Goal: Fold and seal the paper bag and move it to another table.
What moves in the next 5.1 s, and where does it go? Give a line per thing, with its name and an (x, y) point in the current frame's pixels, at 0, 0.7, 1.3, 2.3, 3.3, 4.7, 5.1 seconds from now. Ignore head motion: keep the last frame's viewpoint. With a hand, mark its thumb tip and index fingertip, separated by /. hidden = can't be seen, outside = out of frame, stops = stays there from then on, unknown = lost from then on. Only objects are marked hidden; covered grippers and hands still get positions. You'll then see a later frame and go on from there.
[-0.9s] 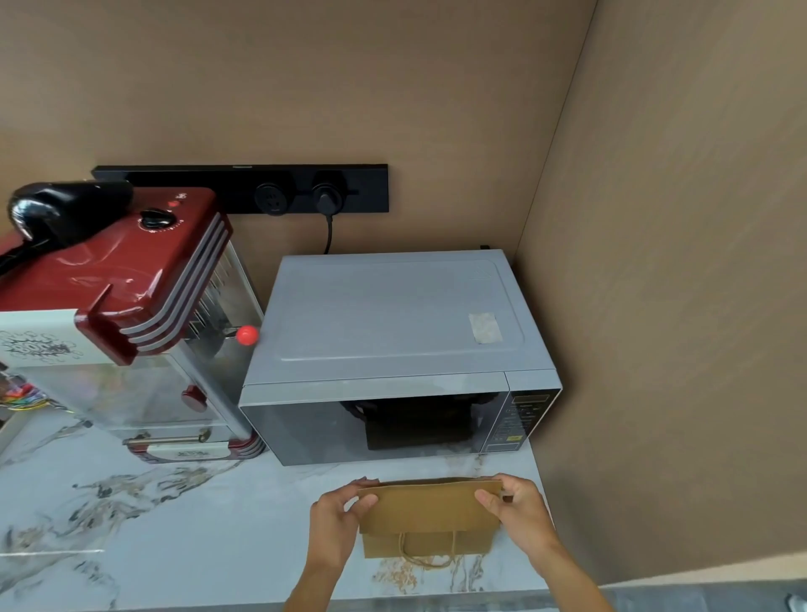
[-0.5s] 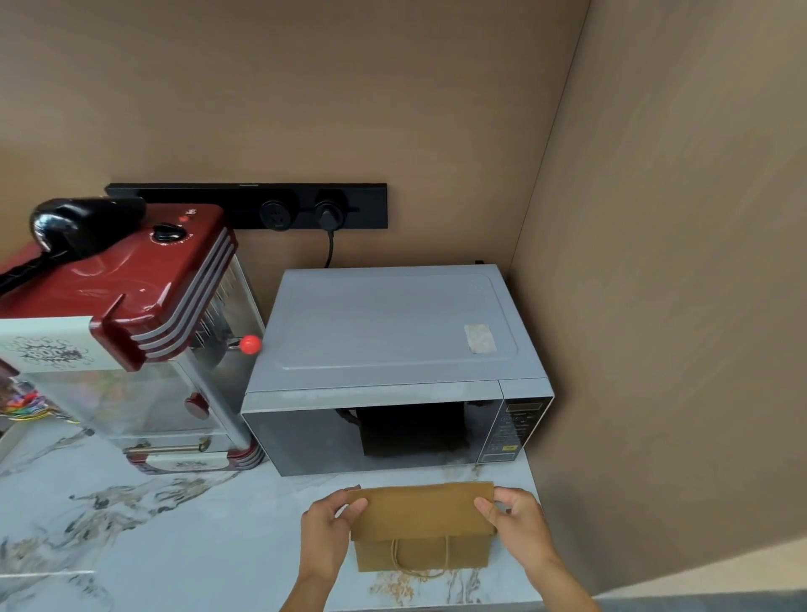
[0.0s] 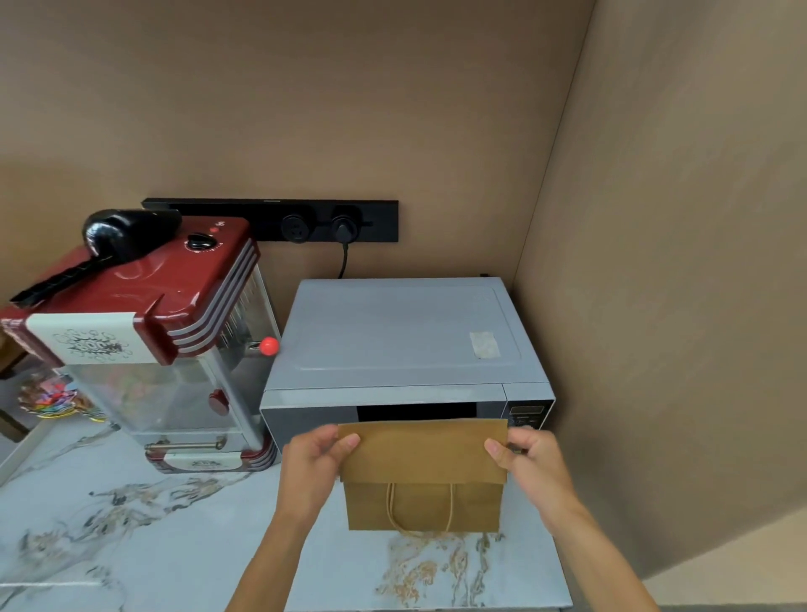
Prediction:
brown paper bag with handles: (424, 476) (419, 306) (412, 169) (796, 315) hidden outside outside
left hand: (355, 438)/(359, 445) (325, 247)/(335, 244) (291, 61)/(286, 50) (618, 96)/(622, 83) unknown
right hand: (484, 446)/(490, 462) (507, 256)/(500, 255) (540, 92)/(523, 98) outside unknown

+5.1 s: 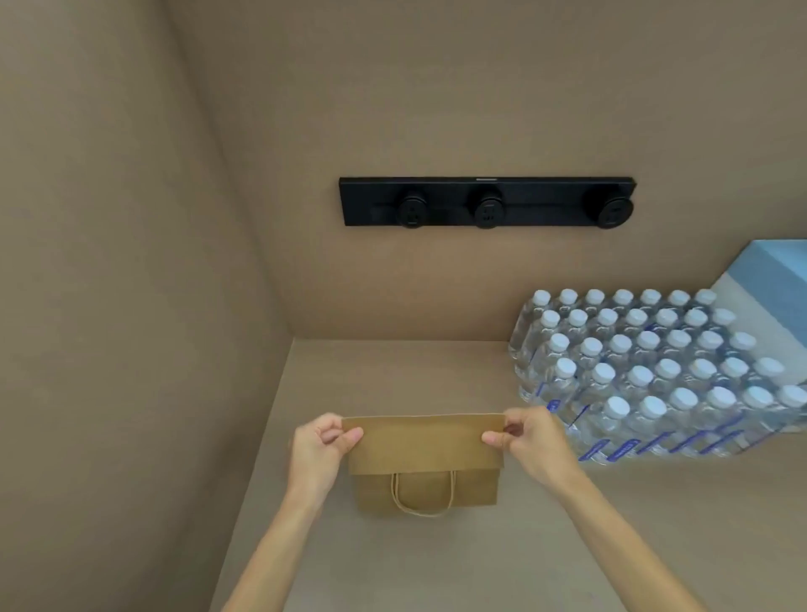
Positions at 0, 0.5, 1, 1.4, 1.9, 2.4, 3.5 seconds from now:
brown paper bag with handles: (424, 464) (406, 494) (405, 495) (408, 499) (405, 501) stops
left hand: (358, 437)/(345, 447) (349, 475)/(349, 475) (380, 459)/(368, 462) (383, 465)/(392, 463) (356, 488)/(377, 478) (344, 525)/(364, 497) (321, 487)/(359, 458)
right hand: (483, 440)/(494, 447) (458, 483)/(474, 487) (432, 455)/(445, 462) (418, 462)/(425, 468) (430, 459)/(444, 467) (441, 462)/(457, 468) (485, 473)/(465, 473)

